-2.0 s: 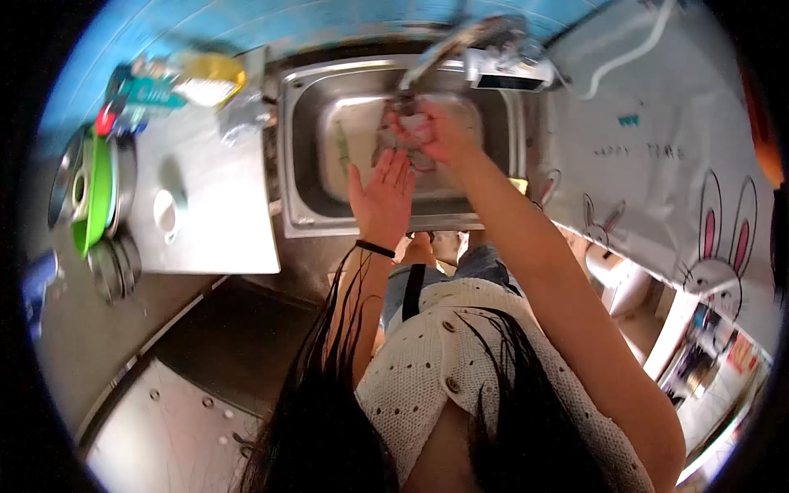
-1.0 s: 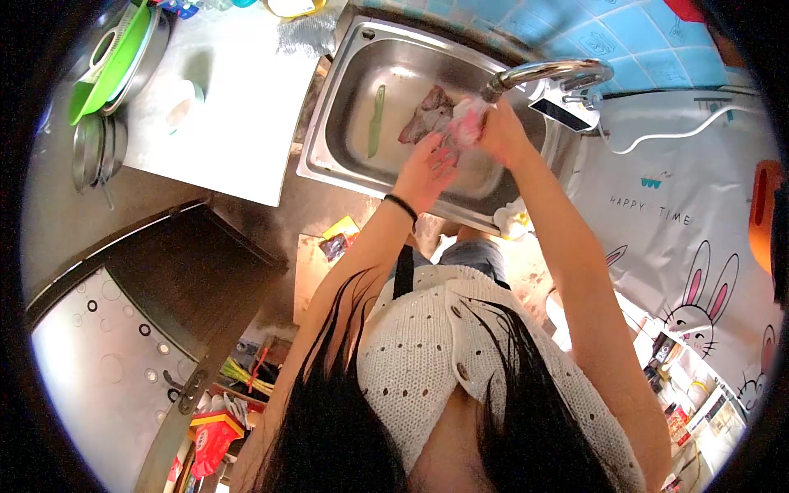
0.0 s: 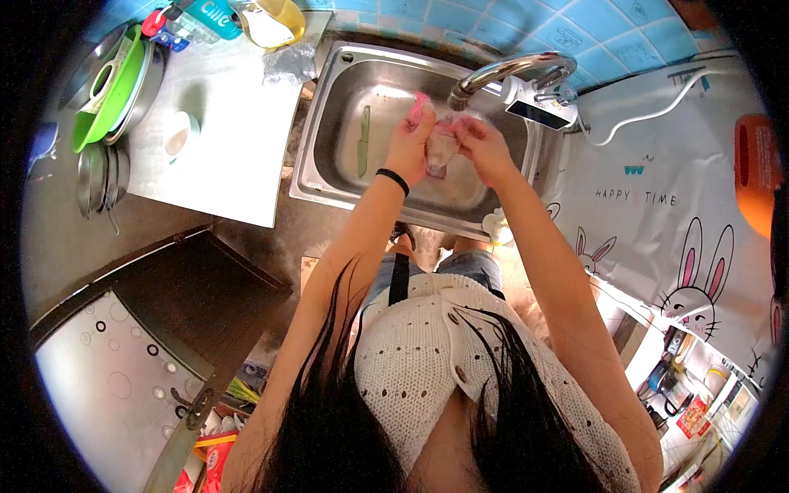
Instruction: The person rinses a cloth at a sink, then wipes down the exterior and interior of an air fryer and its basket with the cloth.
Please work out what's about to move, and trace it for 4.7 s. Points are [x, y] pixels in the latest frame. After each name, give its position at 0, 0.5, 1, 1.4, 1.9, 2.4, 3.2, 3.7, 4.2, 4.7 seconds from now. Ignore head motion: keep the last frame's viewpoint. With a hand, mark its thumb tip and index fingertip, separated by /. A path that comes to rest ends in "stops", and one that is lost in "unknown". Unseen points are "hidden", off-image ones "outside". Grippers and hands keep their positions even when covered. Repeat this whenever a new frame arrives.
white cloth with pink edging: [440, 138] [436, 129] [440, 129] [443, 125] [437, 130] [437, 123] [456, 124] [441, 167] [441, 149] [441, 130]
chrome faucet lever: [556, 95] [556, 95] [556, 95] [556, 95] [556, 95] [556, 95] [559, 91] [567, 111] stops
left hand: [426, 110]/[433, 114] [389, 110]/[413, 110] [413, 115]/[411, 105] [416, 103]/[401, 93] [412, 122]/[413, 124] [428, 123]/[447, 125] [441, 98]/[456, 103] [426, 144]/[439, 141] [424, 146]/[456, 147] [402, 185]/[410, 183]
right hand: [454, 126]/[448, 122] [486, 102]/[469, 102] [467, 132]/[469, 109] [482, 145]/[479, 127] [469, 101]/[465, 112] [430, 124]/[435, 105] [521, 84]/[559, 82] [558, 129]/[576, 122] [438, 147]/[438, 142] [437, 81]/[442, 110]

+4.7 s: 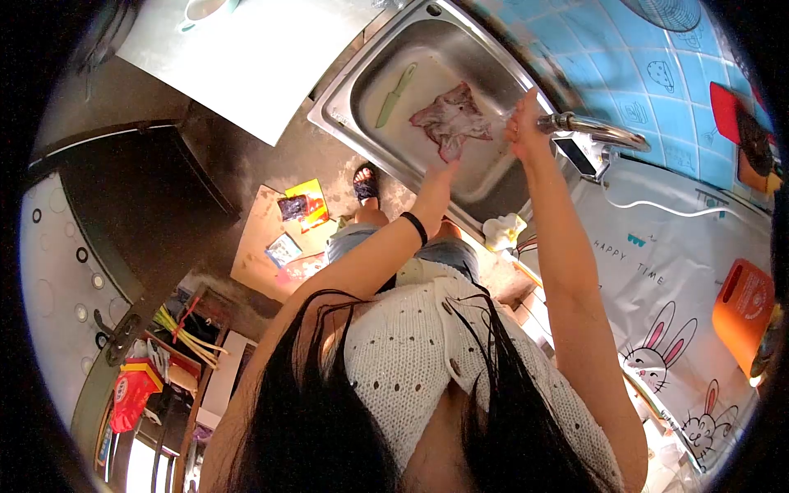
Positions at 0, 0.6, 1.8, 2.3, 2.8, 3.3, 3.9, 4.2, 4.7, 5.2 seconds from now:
white cloth with pink edging: [512, 127] [532, 187] [541, 313] [552, 374] [546, 402] [530, 418] [536, 411] [536, 395] [498, 364] [486, 342]
left hand: [455, 160]/[451, 158] [446, 161]/[475, 162] [536, 299]/[532, 298] [561, 373]/[558, 367] [555, 399]/[550, 398] [542, 409]/[537, 407] [536, 406]/[532, 400] [537, 385]/[535, 383] [499, 353]/[496, 351] [487, 337]/[487, 335]
right hand: [534, 85]/[521, 110] [542, 158]/[530, 168] [542, 338]/[549, 311] [559, 384]/[549, 367] [543, 408]/[543, 403] [523, 428]/[522, 426] [541, 419]/[540, 417] [539, 404]/[538, 402] [504, 371]/[501, 370] [488, 345]/[487, 345]

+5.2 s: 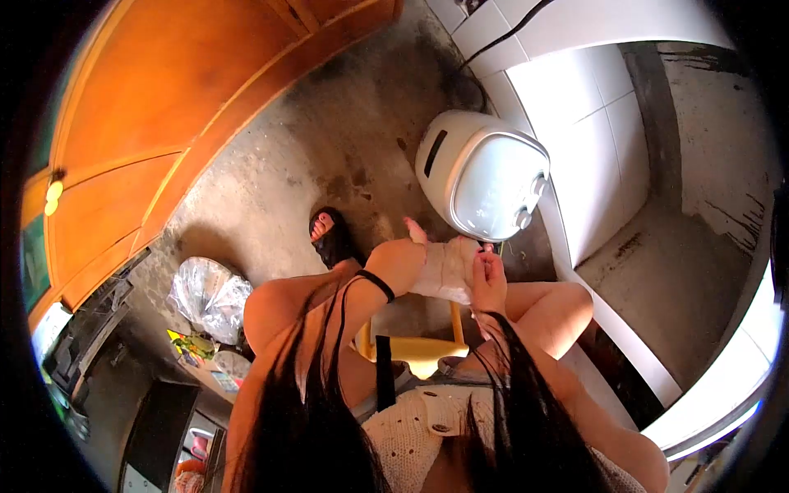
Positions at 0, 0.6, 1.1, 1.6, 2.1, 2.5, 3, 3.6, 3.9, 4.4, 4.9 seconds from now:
white cloth with pink edging: [444, 269] [510, 219] [478, 161] [498, 118] [480, 141] [485, 165] [497, 147] [495, 181] [491, 204] [584, 255] [494, 161]
white air fryer with two dials: [485, 175] [485, 175] [471, 173] [475, 166] [479, 163] [477, 158] [485, 167] [479, 159] stops
left hand: [410, 267]/[409, 261] [463, 241]/[451, 216] [433, 262]/[422, 247] [467, 209]/[424, 179] [471, 217]/[432, 189] [470, 220]/[435, 195] [480, 224]/[442, 194] [462, 232]/[442, 202] [454, 230]/[433, 191] [455, 233]/[436, 195] [437, 185]/[433, 177]
right hand: [475, 260]/[475, 259] [554, 232]/[570, 225] [444, 177]/[479, 133] [470, 112]/[501, 94] [452, 146]/[479, 104] [440, 186]/[465, 140] [472, 150]/[499, 116] [448, 204]/[468, 160] [490, 246]/[483, 222] [608, 247]/[609, 234] [467, 172]/[456, 152]

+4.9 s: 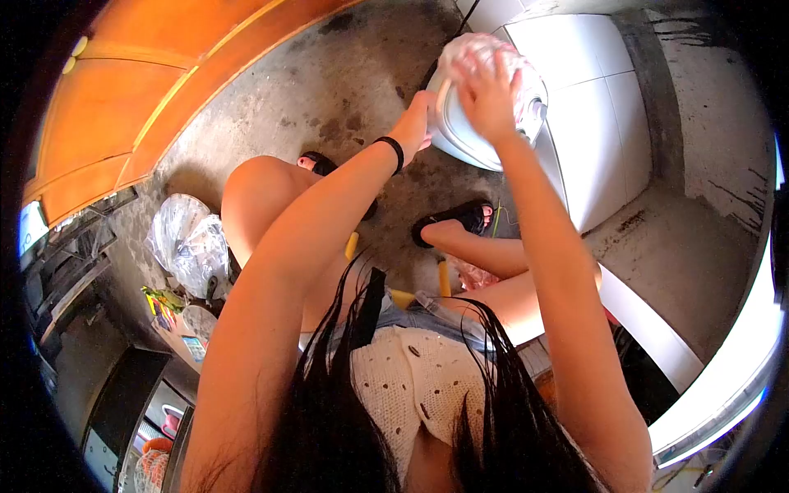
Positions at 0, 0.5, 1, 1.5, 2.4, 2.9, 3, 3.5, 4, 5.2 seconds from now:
white cloth with pink edging: [491, 76] [564, 169] [469, 48] [528, 59] [521, 59] [525, 159] [528, 160] [532, 151] [544, 128] [540, 158]
white air fryer with two dials: [483, 107] [486, 110] [485, 107] [492, 108] [498, 111] [497, 111] [499, 113] [495, 109] [499, 110] [502, 118]
left hand: [432, 91]/[429, 102] [470, 111]/[432, 99] [483, 128]/[435, 89] [483, 126]/[434, 89] [485, 125]/[432, 87] [483, 126]/[433, 92] [487, 126]/[435, 91] [485, 126]/[436, 90] [486, 128]/[440, 88] [494, 147]/[436, 112]
right hand: [464, 86]/[453, 66] [584, 164]/[583, 150] [481, 67]/[469, 56] [530, 71]/[530, 71] [518, 67]/[516, 58] [534, 138]/[538, 137] [531, 145]/[536, 144] [531, 141]/[534, 141] [508, 127]/[524, 107] [553, 132]/[547, 130]

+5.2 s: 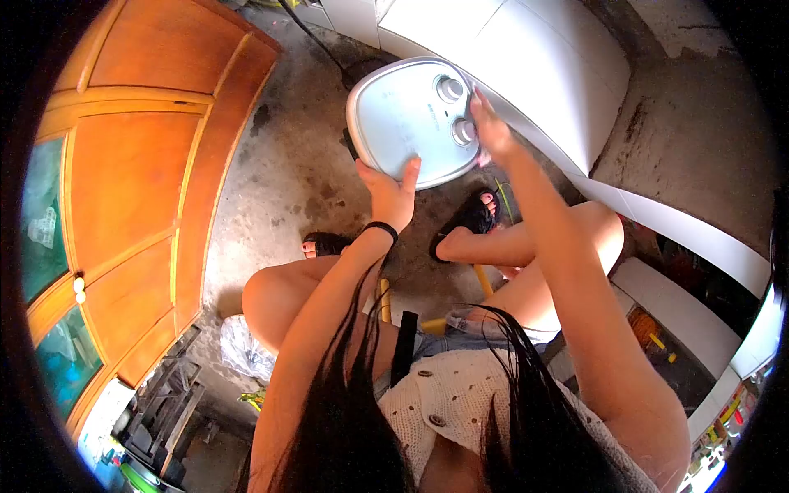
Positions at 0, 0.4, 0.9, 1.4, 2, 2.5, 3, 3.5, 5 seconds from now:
white cloth with pink edging: [482, 129] [479, 145] [443, 114] [375, 111] [489, 183] [413, 180] [523, 186] [475, 155] [468, 147]
left hand: [418, 160]/[356, 159] [416, 161]/[356, 159] [408, 164]/[356, 162] [322, 152]/[360, 146] [362, 136]/[377, 141] [356, 134]/[383, 142] [386, 138]/[355, 150] [434, 155]/[344, 125] [432, 154]/[346, 123]
right hand: [472, 98]/[475, 94] [463, 163]/[476, 139] [420, 153]/[416, 121] [358, 148]/[336, 135] [505, 165]/[502, 153] [413, 215]/[391, 191] [529, 161]/[530, 166] [472, 134]/[486, 110] [455, 122]/[462, 114]

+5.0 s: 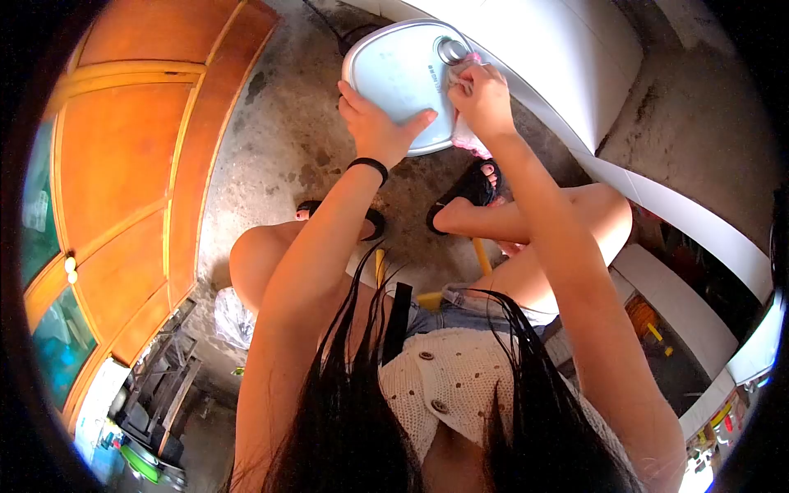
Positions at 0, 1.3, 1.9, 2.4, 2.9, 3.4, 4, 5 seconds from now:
white cloth with pink edging: [469, 111] [477, 124] [451, 21] [433, 17] [421, 27] [441, 30] [376, 44] [347, 193]
white air fryer with two dials: [407, 86] [423, 82] [422, 81] [418, 84] [413, 88] [405, 88] [359, 108] [342, 145]
right hand: [455, 84]/[464, 76] [451, 141]/[467, 113] [411, 21]/[396, 21] [420, 18]/[411, 14] [402, 43]/[398, 15] [400, 45]/[414, 17] [365, 70]/[352, 44] [358, 215]/[355, 209]

